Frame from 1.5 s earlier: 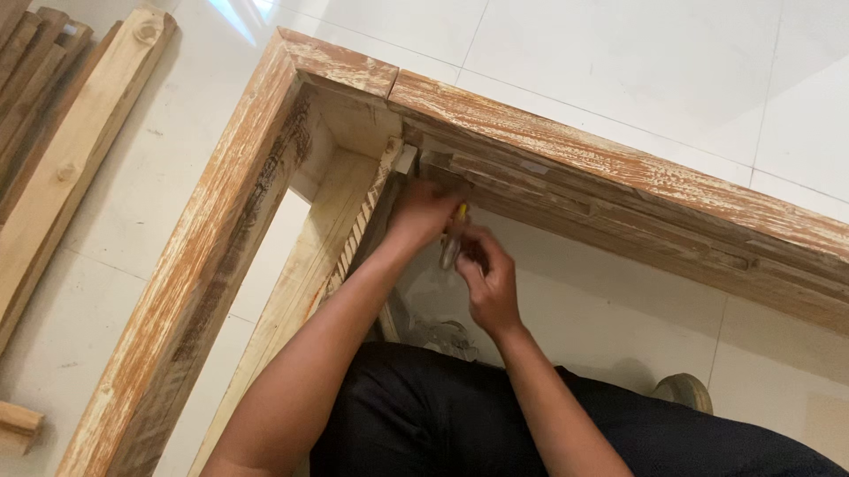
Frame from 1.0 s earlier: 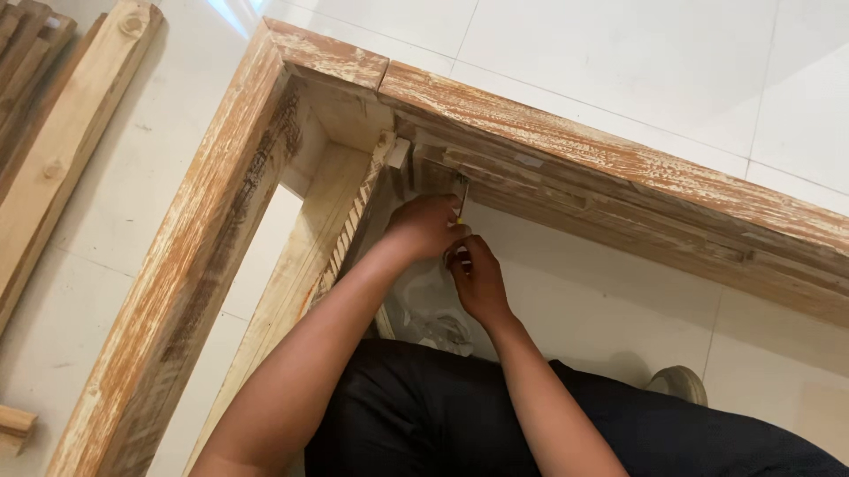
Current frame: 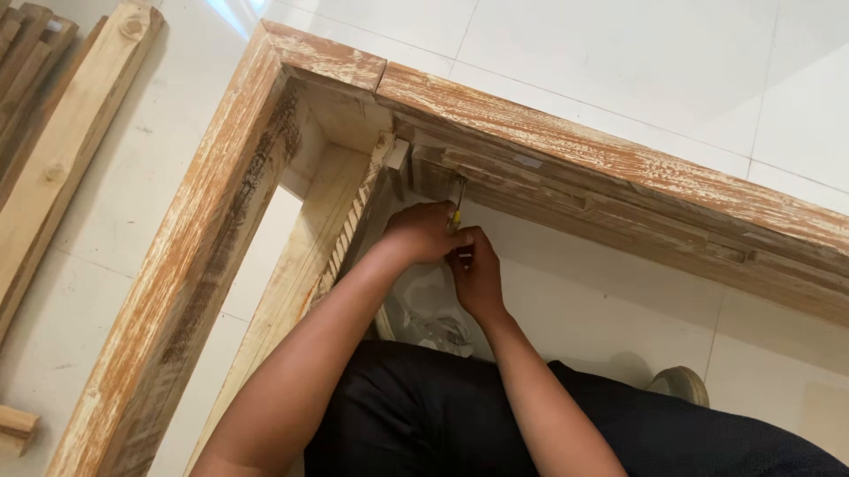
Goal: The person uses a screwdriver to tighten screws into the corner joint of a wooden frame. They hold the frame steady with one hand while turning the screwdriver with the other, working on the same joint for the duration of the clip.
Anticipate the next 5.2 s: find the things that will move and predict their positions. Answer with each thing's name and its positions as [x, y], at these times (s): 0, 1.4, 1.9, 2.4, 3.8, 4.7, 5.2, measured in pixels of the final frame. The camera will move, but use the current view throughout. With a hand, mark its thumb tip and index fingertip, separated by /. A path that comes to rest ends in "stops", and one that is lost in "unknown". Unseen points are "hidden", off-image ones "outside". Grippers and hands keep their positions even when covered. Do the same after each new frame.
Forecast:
screwdriver with clear and yellow handle: [455, 225] [453, 230] [454, 231] [464, 190] [454, 228] stops
left hand: [473, 233]/[452, 209] [460, 218]/[451, 214] [460, 203]/[455, 214] [462, 180]/[476, 203] [473, 234]/[453, 204] [478, 244]/[445, 209] [478, 241]/[448, 222]
right hand: [452, 245]/[453, 238] [459, 251]/[451, 243] [457, 245]/[448, 248] [476, 192]/[464, 213] [452, 251]/[455, 245] [459, 247]/[462, 245] [459, 252]/[461, 248]

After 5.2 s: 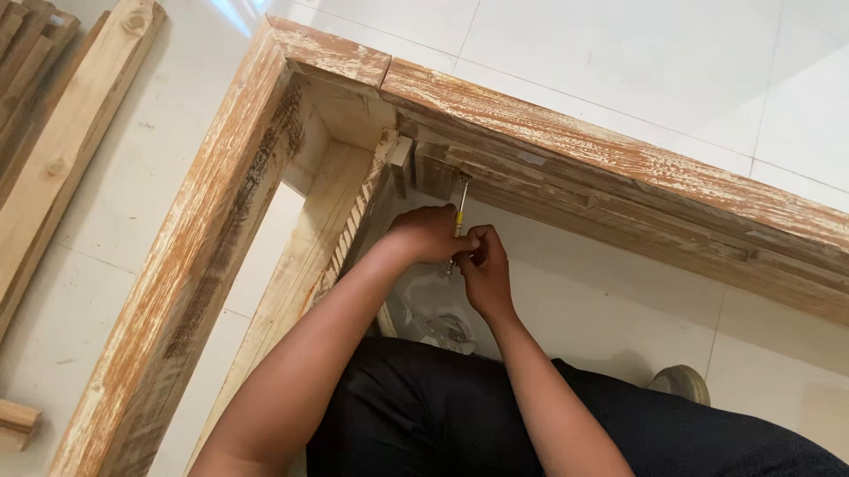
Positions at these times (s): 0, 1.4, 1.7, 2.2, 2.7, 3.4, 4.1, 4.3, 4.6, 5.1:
screwdriver with clear and yellow handle: [458, 227] [465, 209] [474, 169] [467, 226] [450, 233] [456, 230] stops
left hand: [481, 238]/[450, 219] [453, 187]/[464, 207] [456, 184]/[472, 192] [450, 189]/[459, 193] [456, 204]/[457, 216] [453, 211]/[453, 226] [456, 217]/[454, 217] [456, 215]/[453, 218] [456, 210]/[454, 225] [460, 205]/[461, 222]
right hand: [461, 249]/[464, 245] [458, 220]/[468, 198] [463, 174]/[467, 164] [480, 252]/[464, 224] [449, 266]/[446, 263] [452, 249]/[459, 229] [459, 248]/[463, 224] [457, 246]/[462, 224] [458, 247]/[464, 224] [450, 261]/[459, 236]

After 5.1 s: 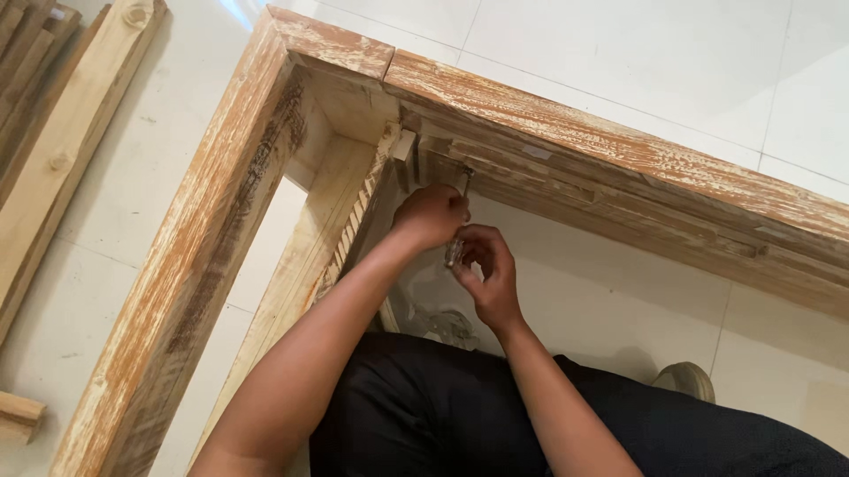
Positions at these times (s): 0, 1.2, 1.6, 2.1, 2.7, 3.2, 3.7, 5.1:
screwdriver with clear and yellow handle: [460, 225] [466, 210] [460, 224] [464, 223] [462, 223] [463, 222] [462, 222] [471, 179]
left hand: [463, 201]/[464, 217] [462, 181]/[468, 192] [466, 221]/[461, 210] [485, 241]/[457, 198] [489, 237]/[457, 198] [484, 231]/[456, 197] [479, 239]/[449, 203] [463, 181]/[478, 192]
right hand: [452, 257]/[461, 232] [453, 227]/[463, 207] [458, 252]/[452, 244] [458, 244]/[455, 241] [454, 244]/[453, 242] [458, 242]/[456, 242] [457, 240]/[452, 234] [458, 180]/[466, 173]

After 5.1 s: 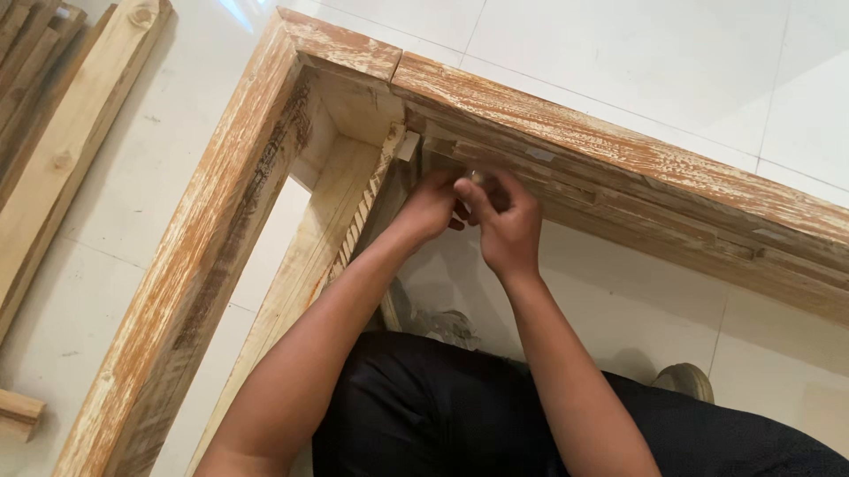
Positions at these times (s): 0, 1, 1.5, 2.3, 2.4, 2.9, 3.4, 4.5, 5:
screwdriver with clear and yellow handle: [474, 179] [463, 225] [461, 223] [461, 219] [461, 219] [460, 219] [459, 219] [477, 174] [482, 168]
left hand: [465, 181]/[480, 191] [464, 207]/[463, 203] [479, 235]/[460, 212] [489, 255]/[460, 199] [491, 252]/[460, 197] [489, 247]/[460, 200] [487, 239]/[457, 205] [457, 184]/[473, 197] [469, 177]/[471, 200]
right hand: [462, 178]/[469, 173] [457, 255]/[446, 248] [455, 248]/[452, 239] [451, 238]/[452, 235] [455, 244]/[457, 238] [457, 243]/[460, 223] [452, 257]/[442, 262] [479, 180]/[479, 161] [483, 172]/[473, 156]

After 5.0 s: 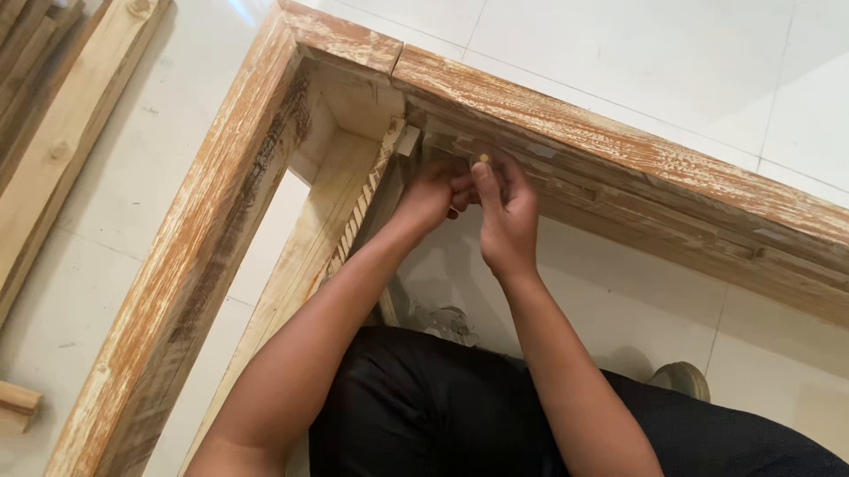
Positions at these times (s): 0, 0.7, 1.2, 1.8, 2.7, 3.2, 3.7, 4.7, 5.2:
screwdriver with clear and yellow handle: [483, 163] [465, 218] [461, 220] [461, 218] [461, 217] [460, 228] [490, 160] [462, 220] [461, 221]
left hand: [469, 172]/[471, 195] [466, 218]/[462, 210] [472, 227]/[459, 209] [476, 227]/[459, 205] [487, 226]/[462, 207] [469, 198]/[462, 204] [460, 179]/[474, 182] [464, 209]/[459, 221] [483, 234]/[454, 208]
right hand: [484, 166]/[474, 151] [454, 254]/[450, 255] [447, 257]/[451, 260] [450, 254]/[452, 255] [454, 252]/[450, 250] [443, 263]/[449, 238] [495, 162]/[479, 150] [450, 256]/[444, 259] [449, 254]/[450, 265]

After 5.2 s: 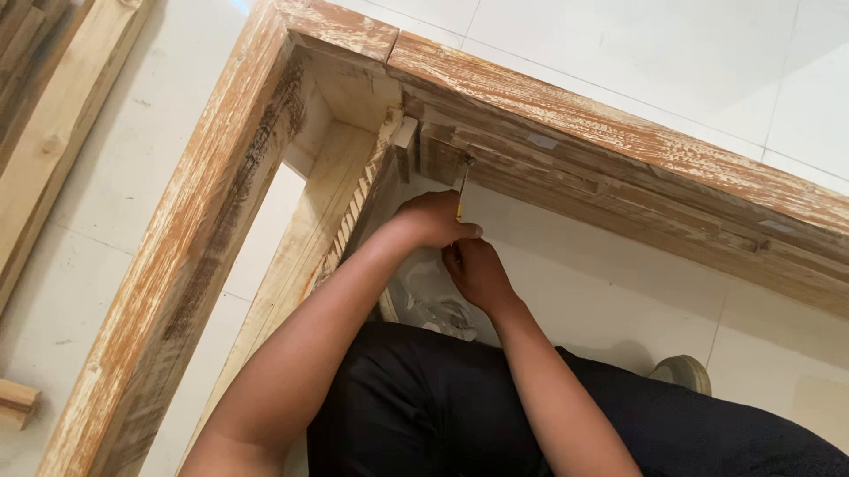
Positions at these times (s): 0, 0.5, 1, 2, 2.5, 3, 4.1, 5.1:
screwdriver with clear and yellow handle: [460, 213] [461, 213] [460, 212] [457, 216] [476, 167] [472, 160] [461, 211] [460, 209]
left hand: [482, 227]/[453, 201] [486, 225]/[455, 197] [487, 224]/[456, 192] [489, 193]/[461, 216] [467, 162]/[482, 183] [457, 163]/[469, 180] [489, 217]/[461, 195] [488, 215]/[457, 189]
right hand: [448, 247]/[449, 258] [440, 244]/[448, 255] [443, 247]/[448, 249] [443, 246]/[445, 233] [483, 171]/[470, 163] [473, 161]/[460, 165] [451, 237]/[445, 234] [451, 236]/[443, 231]

